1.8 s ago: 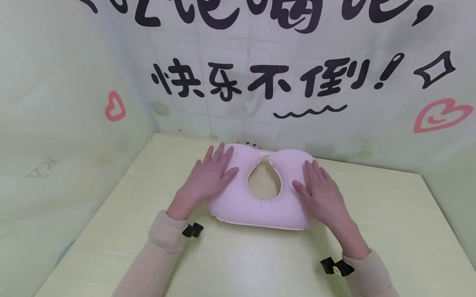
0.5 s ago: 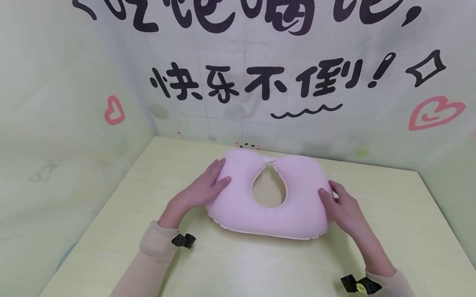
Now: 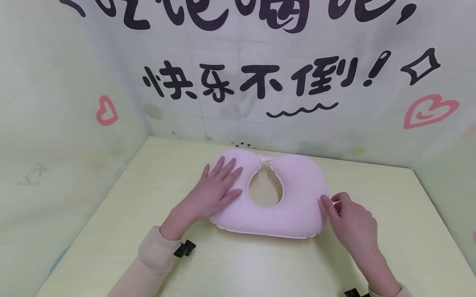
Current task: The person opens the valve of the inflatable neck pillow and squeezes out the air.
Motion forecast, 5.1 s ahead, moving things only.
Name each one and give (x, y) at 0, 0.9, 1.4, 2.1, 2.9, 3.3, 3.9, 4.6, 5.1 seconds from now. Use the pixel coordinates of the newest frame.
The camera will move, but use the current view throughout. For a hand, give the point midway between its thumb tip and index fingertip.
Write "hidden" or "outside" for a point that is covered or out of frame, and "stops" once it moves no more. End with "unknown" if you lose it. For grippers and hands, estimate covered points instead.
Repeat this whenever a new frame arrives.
left hand: (234, 179) (236, 185) (236, 187) (236, 186) (235, 189) (235, 191) (238, 180) (248, 156) (244, 149)
right hand: (320, 201) (326, 212) (323, 211) (324, 209) (326, 208) (328, 209) (338, 196) (305, 147) (295, 146)

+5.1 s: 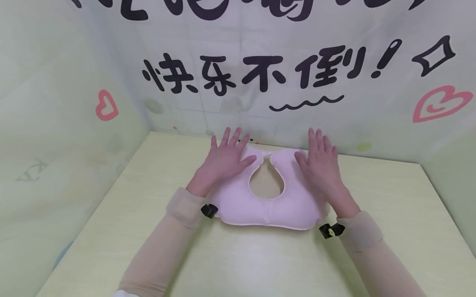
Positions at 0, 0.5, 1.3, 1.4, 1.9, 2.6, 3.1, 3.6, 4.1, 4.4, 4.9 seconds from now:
right hand: (298, 141) (290, 152) (282, 160) (282, 160) unknown

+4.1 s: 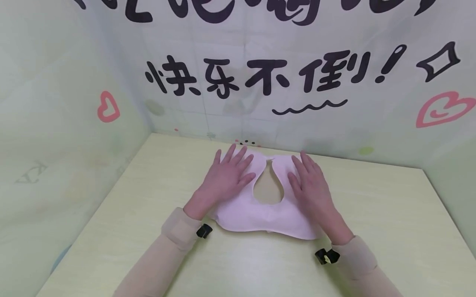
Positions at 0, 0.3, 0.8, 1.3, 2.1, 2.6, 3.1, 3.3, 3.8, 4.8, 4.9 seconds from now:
right hand: (285, 165) (281, 170) (278, 174) (277, 176) (276, 177) (278, 175) (278, 176) (274, 182) (272, 189) unknown

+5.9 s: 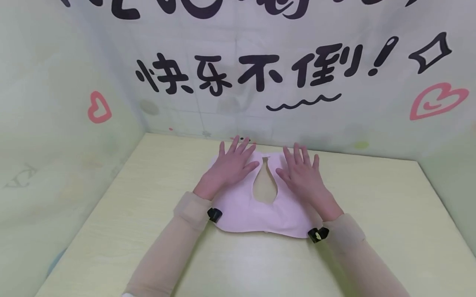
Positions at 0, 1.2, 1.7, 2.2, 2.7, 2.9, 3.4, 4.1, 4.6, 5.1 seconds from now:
right hand: (275, 159) (272, 165) (272, 165) (273, 165) (274, 165) (273, 167) (273, 174) unknown

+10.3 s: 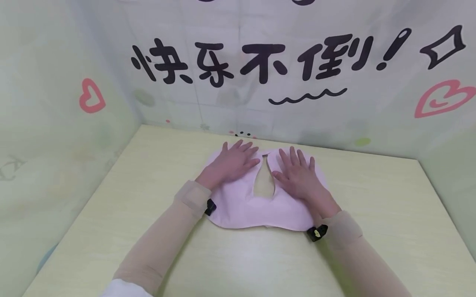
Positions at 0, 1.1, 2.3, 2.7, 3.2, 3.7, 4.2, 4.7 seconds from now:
left hand: (251, 154) (251, 162) (252, 170) (249, 172) (250, 175) (249, 174) (247, 175) (246, 187)

